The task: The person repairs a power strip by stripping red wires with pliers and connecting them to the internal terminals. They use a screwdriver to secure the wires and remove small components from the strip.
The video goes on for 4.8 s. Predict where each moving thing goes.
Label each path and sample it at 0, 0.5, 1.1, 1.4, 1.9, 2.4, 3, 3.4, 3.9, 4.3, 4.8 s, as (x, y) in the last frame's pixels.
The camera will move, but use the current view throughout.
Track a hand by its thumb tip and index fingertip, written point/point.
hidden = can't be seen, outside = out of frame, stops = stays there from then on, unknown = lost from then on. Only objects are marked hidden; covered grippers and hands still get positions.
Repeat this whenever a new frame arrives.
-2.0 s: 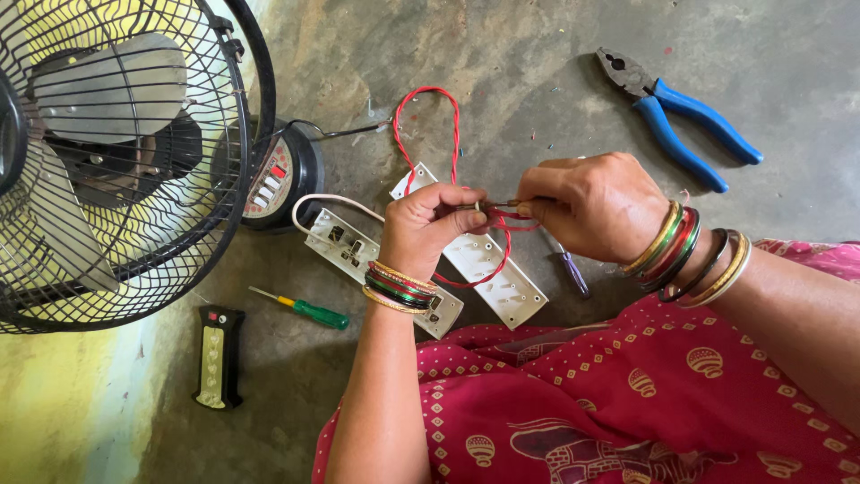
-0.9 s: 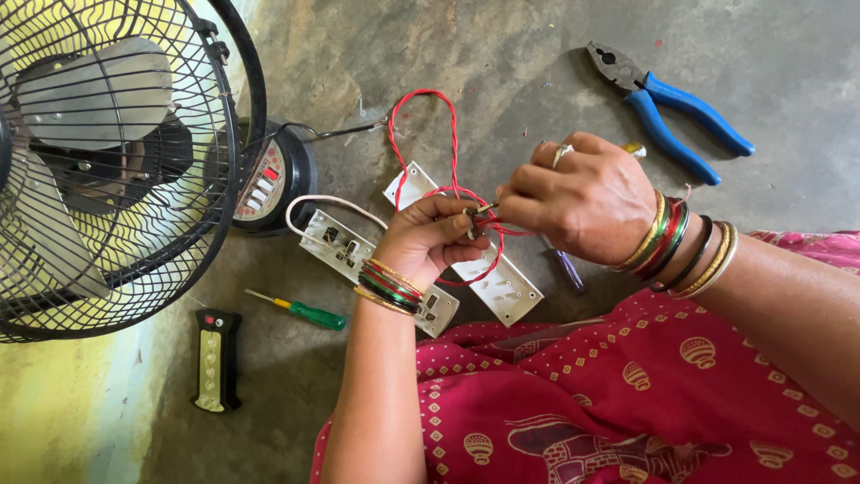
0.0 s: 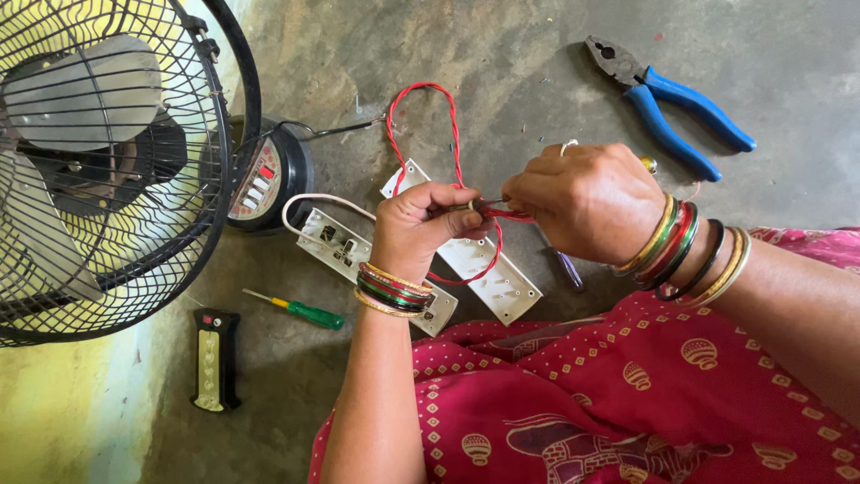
yellow-handled screwdriver: (570, 184) (574, 170) (572, 183) (569, 200) (571, 190) (575, 153) (586, 159) (581, 164) (575, 172) (570, 173) (578, 179)
red twisted wire with white two-pin plug: (476, 207) (475, 211) (478, 205) (482, 210) (478, 210) (476, 198) (443, 187) (450, 187) (469, 191) (471, 191) (481, 195)
left hand: (475, 215)/(474, 194) (463, 211)/(471, 199) (481, 218)/(477, 195) (483, 215)/(480, 198) (481, 217)/(478, 200) (466, 200)/(471, 186) (432, 194)/(433, 170) (442, 193)/(440, 173) (463, 200)/(462, 169) (470, 201)/(464, 176) (478, 203)/(472, 187)
right hand: (524, 207)/(514, 195) (531, 211)/(503, 182) (518, 202)/(514, 190) (515, 208)/(508, 201) (523, 209)/(519, 204) (515, 173)/(508, 157) (526, 168)/(503, 167) (540, 123)/(530, 110) (511, 193)/(517, 172) (514, 194)/(516, 176) (514, 196)/(511, 183)

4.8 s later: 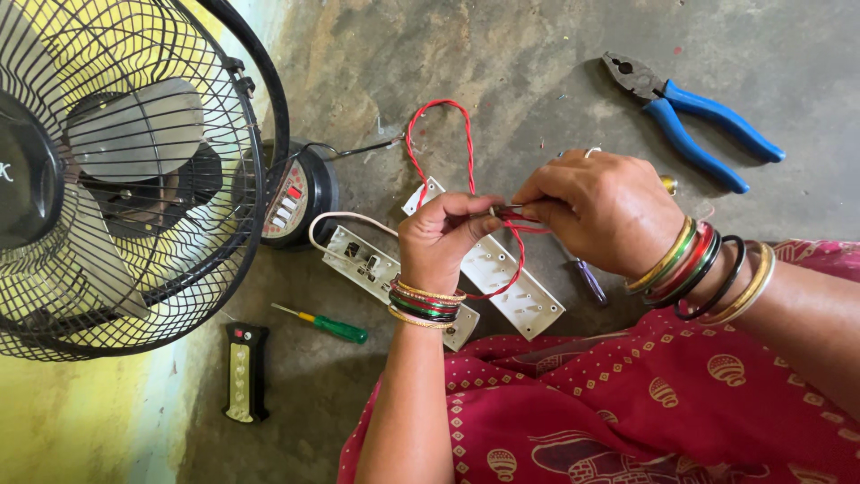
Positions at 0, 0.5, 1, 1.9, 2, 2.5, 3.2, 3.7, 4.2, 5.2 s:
yellow-handled screwdriver: (591, 195) (579, 198) (575, 207) (567, 210) (570, 211) (557, 200) (566, 207) stops
red twisted wire with white two-pin plug: (496, 211) (500, 207) (501, 210) (504, 215) (505, 220) (503, 215) (503, 197) (501, 196) (505, 197) (512, 198)
left hand: (494, 218)/(487, 203) (503, 219)/(496, 196) (497, 205)/(494, 194) (499, 212)/(499, 200) (497, 216)/(500, 202) (494, 204)/(494, 198) (493, 203)/(489, 196) (501, 201)/(490, 188) stops
right hand: (529, 212)/(525, 200) (514, 206)/(514, 194) (516, 210)/(519, 201) (513, 215)/(517, 202) (520, 218)/(523, 209) (512, 207)/(511, 197) (515, 197)/(519, 203) (517, 198)/(528, 200) (527, 185)/(514, 192) (516, 194)/(511, 202)

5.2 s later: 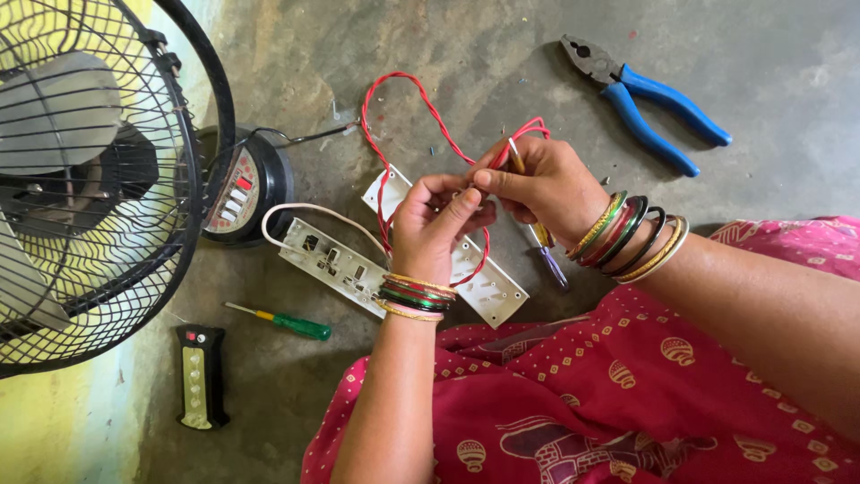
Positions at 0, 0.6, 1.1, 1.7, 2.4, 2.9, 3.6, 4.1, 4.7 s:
blue-handled pliers: (621, 85) (621, 85) (621, 85) (629, 63) (489, 231) (472, 223) (478, 221) (484, 206) (485, 203)
yellow-handled screwdriver: (529, 192) (535, 184) (519, 224) (500, 270) stops
red twisted wire with white two-pin plug: (477, 183) (471, 185) (428, 185) (426, 178) (405, 168) (394, 158) (406, 150) (450, 161) (443, 176)
left hand: (470, 191)/(465, 184) (475, 193)/(467, 177) (426, 187)/(424, 175) (428, 183)/(419, 169) (413, 175)/(398, 155) (391, 164)/(385, 147) (405, 155)/(395, 139) (451, 165)/(450, 146) (492, 174)/(464, 173)
right hand: (481, 178)/(477, 187) (500, 147)/(496, 155) (527, 202)/(525, 175) (634, 106)/(653, 83) (561, 277)/(541, 257) (555, 275)/(508, 237) (541, 300)/(496, 278) (535, 283)/(503, 268) (510, 252)/(510, 224)

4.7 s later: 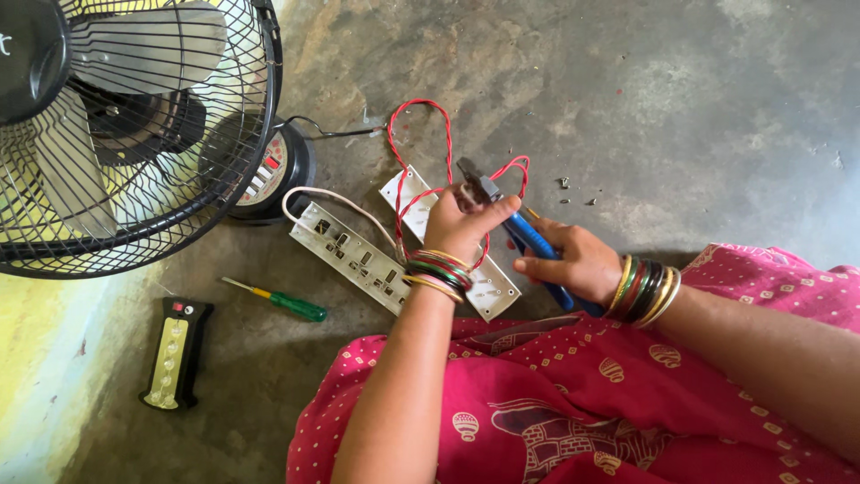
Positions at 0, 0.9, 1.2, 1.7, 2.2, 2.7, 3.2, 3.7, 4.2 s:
blue-handled pliers: (508, 219) (490, 186) (490, 185) (457, 188) (476, 199) (473, 204) (511, 179) (576, 154) (590, 144)
red twisted wire with white two-pin plug: (472, 196) (456, 160) (457, 158) (423, 161) (443, 167) (417, 168) (401, 156) (437, 162) (517, 192)
left hand: (516, 198)/(487, 198) (541, 210)/(501, 193) (536, 205)/(499, 189) (486, 171)/(481, 186) (430, 163)/(439, 158) (411, 159)/(411, 161) (393, 159)/(393, 154) (435, 162)/(432, 160) (508, 187)/(514, 192)
right hand: (521, 267)/(518, 249) (508, 244)/(508, 232) (498, 243)/(501, 221) (477, 259)/(497, 215) (494, 273)/(482, 258) (527, 259)/(480, 227) (590, 225)/(510, 200) (591, 198)/(587, 155) (537, 196)/(533, 186)

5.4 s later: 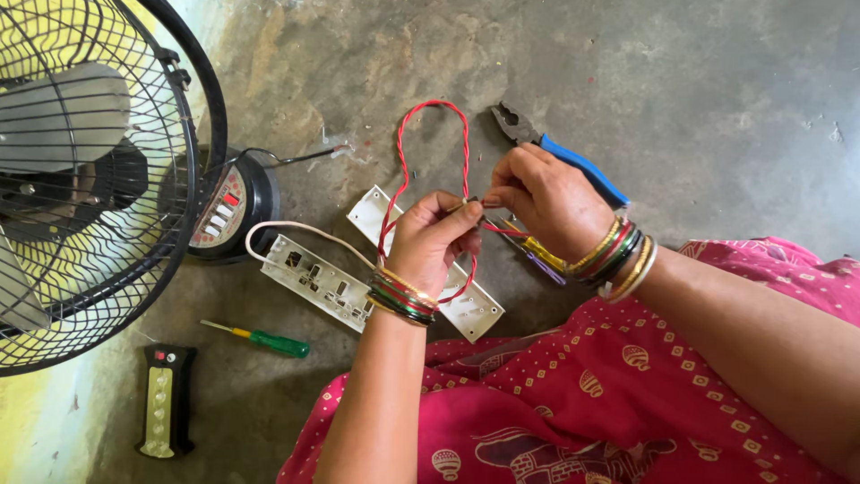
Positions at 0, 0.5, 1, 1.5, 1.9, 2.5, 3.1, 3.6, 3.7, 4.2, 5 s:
blue-handled pliers: (542, 147) (542, 147) (542, 147) (542, 147) (542, 147) (542, 147) (542, 147) (542, 147) (542, 147) (542, 147) (524, 165)
red twisted wire with white two-pin plug: (474, 204) (473, 207) (478, 212) (469, 206) (462, 198) (461, 195) (486, 207) (491, 199) (492, 194) (479, 213) (384, 198)
left hand: (471, 206)/(462, 213) (464, 210)/(464, 208) (493, 218)/(476, 218) (454, 199)/(457, 202) (464, 204)/(461, 206) (465, 200)/(461, 197) (479, 215)/(474, 213) (486, 212)/(485, 214) (486, 213)/(487, 211) (477, 217)/(470, 203) (367, 191)/(370, 179)
right hand: (493, 195)/(504, 183) (495, 201)/(499, 199) (494, 201)/(494, 202) (504, 193)/(502, 193) (505, 191)/(508, 178) (507, 175)/(504, 173) (509, 169)/(496, 160) (505, 199)/(489, 198) (507, 191)/(495, 192) (488, 228)/(474, 206) (555, 183)/(572, 176)

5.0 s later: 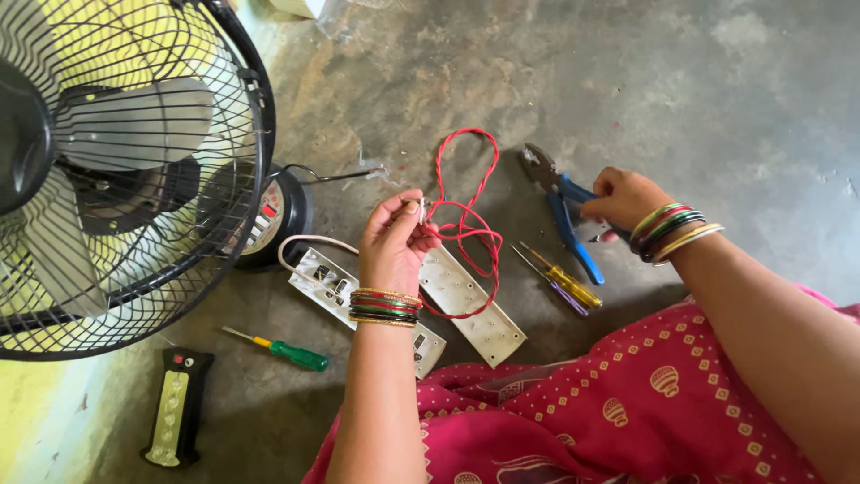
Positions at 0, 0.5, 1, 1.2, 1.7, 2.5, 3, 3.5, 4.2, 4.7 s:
blue-handled pliers: (560, 191) (541, 186) (537, 200) (526, 218) (512, 220) (520, 217) (513, 217) (498, 224) stops
red twisted wire with white two-pin plug: (427, 214) (429, 208) (429, 205) (425, 203) (453, 197) (478, 202) (469, 201) (458, 196) stops
left hand: (413, 206)/(416, 195) (412, 202)/(415, 197) (415, 198)/(417, 195) (410, 194)/(412, 193) (441, 192)/(439, 187) (472, 204)/(469, 199) (461, 196)/(457, 191) (451, 191)/(446, 188) stops
right hand: (584, 211)/(601, 206) (573, 229)/(577, 229) (601, 261)/(591, 257) (598, 274)/(527, 249) (549, 272)/(497, 256) (549, 266)/(527, 263) (533, 265)/(505, 265) stops

